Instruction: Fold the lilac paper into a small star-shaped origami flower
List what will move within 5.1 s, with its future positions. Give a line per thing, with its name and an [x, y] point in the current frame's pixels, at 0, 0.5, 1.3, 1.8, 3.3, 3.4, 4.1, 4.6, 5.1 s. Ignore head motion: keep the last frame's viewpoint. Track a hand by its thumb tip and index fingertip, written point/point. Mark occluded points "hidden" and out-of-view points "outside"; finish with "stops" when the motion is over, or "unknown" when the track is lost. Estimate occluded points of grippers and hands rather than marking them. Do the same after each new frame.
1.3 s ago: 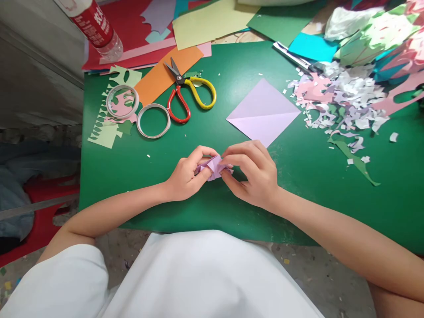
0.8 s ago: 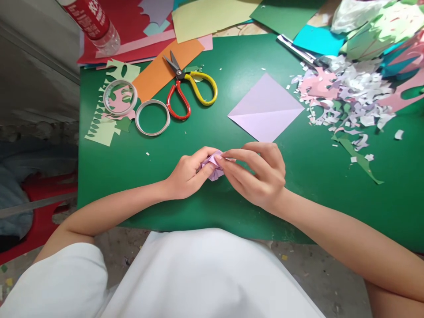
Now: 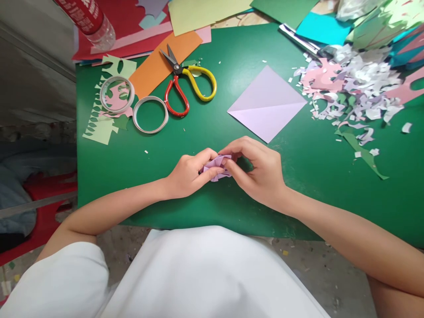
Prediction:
left hand: [224, 167]/[217, 167] [221, 161]/[213, 171] [214, 158]/[216, 158] [217, 160]/[216, 162] [213, 159]/[214, 161] [215, 159]/[213, 162] [216, 161]/[214, 165] [211, 162]/[212, 168] [217, 164]/[210, 164]
right hand: [226, 155]/[223, 159] [224, 155]/[222, 162] [222, 163]/[226, 169] [219, 165]/[227, 172] [211, 171]/[225, 167] [212, 169]/[222, 171] [222, 166]/[233, 174] [223, 167]/[237, 175] [220, 163]/[230, 176]

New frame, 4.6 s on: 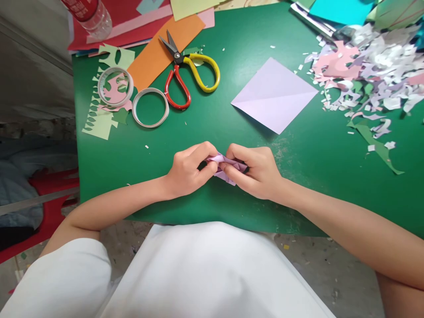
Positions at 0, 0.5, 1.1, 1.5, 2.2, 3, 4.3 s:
small folded lilac origami flower: [226, 169] [226, 169] [226, 168] [230, 175] [236, 177] [237, 176] [232, 179]
left hand: [214, 157]/[215, 163] [220, 158]/[213, 159] [221, 157]/[212, 160] [227, 166]/[215, 167] [217, 164]/[220, 169] [219, 161]/[219, 164] [224, 175]/[218, 170]
right hand: [226, 162]/[241, 170] [224, 157]/[233, 171] [222, 160]/[233, 172] [222, 168]/[237, 178] [223, 165]/[245, 175] [225, 162]/[250, 172] [227, 169]/[243, 180]

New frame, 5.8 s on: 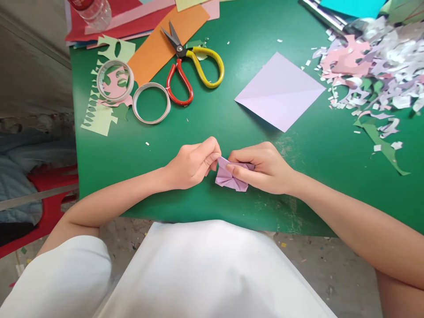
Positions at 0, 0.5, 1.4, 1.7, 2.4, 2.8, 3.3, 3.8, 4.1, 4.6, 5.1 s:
small folded lilac origami flower: [233, 174] [232, 174] [229, 168] [231, 170] [232, 173] [229, 164] [225, 155] [225, 151] [226, 150] [226, 156] [224, 160]
left hand: [219, 152]/[214, 163] [227, 162]/[216, 167] [221, 150]/[213, 164] [228, 153]/[212, 162] [221, 148]/[209, 165] [221, 146]/[210, 160] [227, 157]/[214, 155] [224, 140]/[212, 147] [213, 128]/[206, 141] [218, 147]/[212, 140] [224, 160]/[223, 146]
right hand: [228, 164]/[248, 176] [224, 163]/[240, 175] [222, 163]/[241, 173] [223, 163]/[244, 174] [223, 167]/[245, 176] [225, 165]/[228, 156] [229, 154]/[231, 143] [231, 150]/[232, 139] [233, 147]/[234, 136] [233, 151]/[231, 139] [231, 156]/[230, 149]

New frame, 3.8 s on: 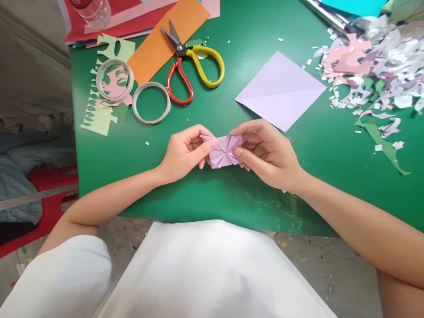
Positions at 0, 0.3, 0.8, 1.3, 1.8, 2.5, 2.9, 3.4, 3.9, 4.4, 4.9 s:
small folded lilac origami flower: [225, 151] [226, 149] [226, 156] [224, 160] [223, 158] [224, 158] [223, 159] [226, 160] [226, 160] [222, 155] [222, 157]
left hand: [224, 140]/[212, 147] [213, 128]/[206, 141] [218, 147]/[212, 139] [224, 160]/[224, 146] [224, 157]/[228, 143] [224, 158]/[227, 145] [223, 158]/[226, 147] [227, 161]/[221, 154] [223, 160]/[215, 152] [218, 153]/[224, 141] [223, 157]/[232, 148]
right hand: [231, 150]/[232, 139] [233, 146]/[235, 136] [233, 150]/[231, 138] [231, 155]/[231, 149] [229, 152]/[229, 151] [230, 150]/[229, 152] [232, 151]/[231, 151] [236, 151]/[231, 155] [232, 152]/[230, 154] [231, 146]/[224, 148] [231, 148]/[223, 152]

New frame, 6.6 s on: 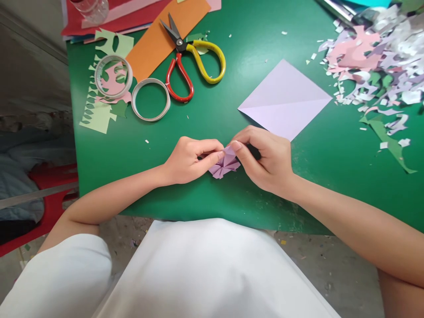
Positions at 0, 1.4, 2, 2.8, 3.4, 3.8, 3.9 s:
left hand: [225, 152]/[220, 162] [221, 145]/[223, 146] [218, 148]/[223, 153] [217, 149]/[222, 154] [219, 147]/[219, 154] stops
right hand: [232, 141]/[234, 154] [227, 152]/[235, 159] [230, 153]/[229, 153] [223, 157]/[223, 152] [223, 155]/[231, 161] [225, 155]/[236, 164] [225, 154]/[235, 163]

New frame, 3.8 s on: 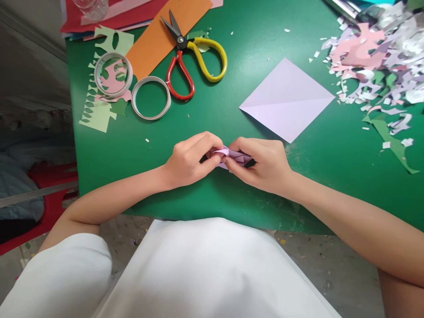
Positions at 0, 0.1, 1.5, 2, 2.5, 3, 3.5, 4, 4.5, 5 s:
small folded lilac origami flower: [231, 158] [230, 158] [229, 160] [235, 167] [232, 164] [233, 166] [231, 165] [235, 170] stops
left hand: [220, 148]/[220, 154] [219, 147]/[219, 154] [217, 149]/[219, 154] [230, 157]/[221, 158] [223, 154]/[220, 156] [228, 158]/[220, 159] [225, 156]/[219, 157] [231, 159]/[225, 158] [231, 161]/[225, 159] [231, 155]/[224, 159]
right hand: [226, 154]/[237, 163] [226, 153]/[237, 163] [226, 154]/[238, 166] [231, 159]/[246, 169] [232, 158]/[244, 168] [233, 161]/[250, 167] [227, 154]/[242, 167] [231, 155]/[247, 170] stops

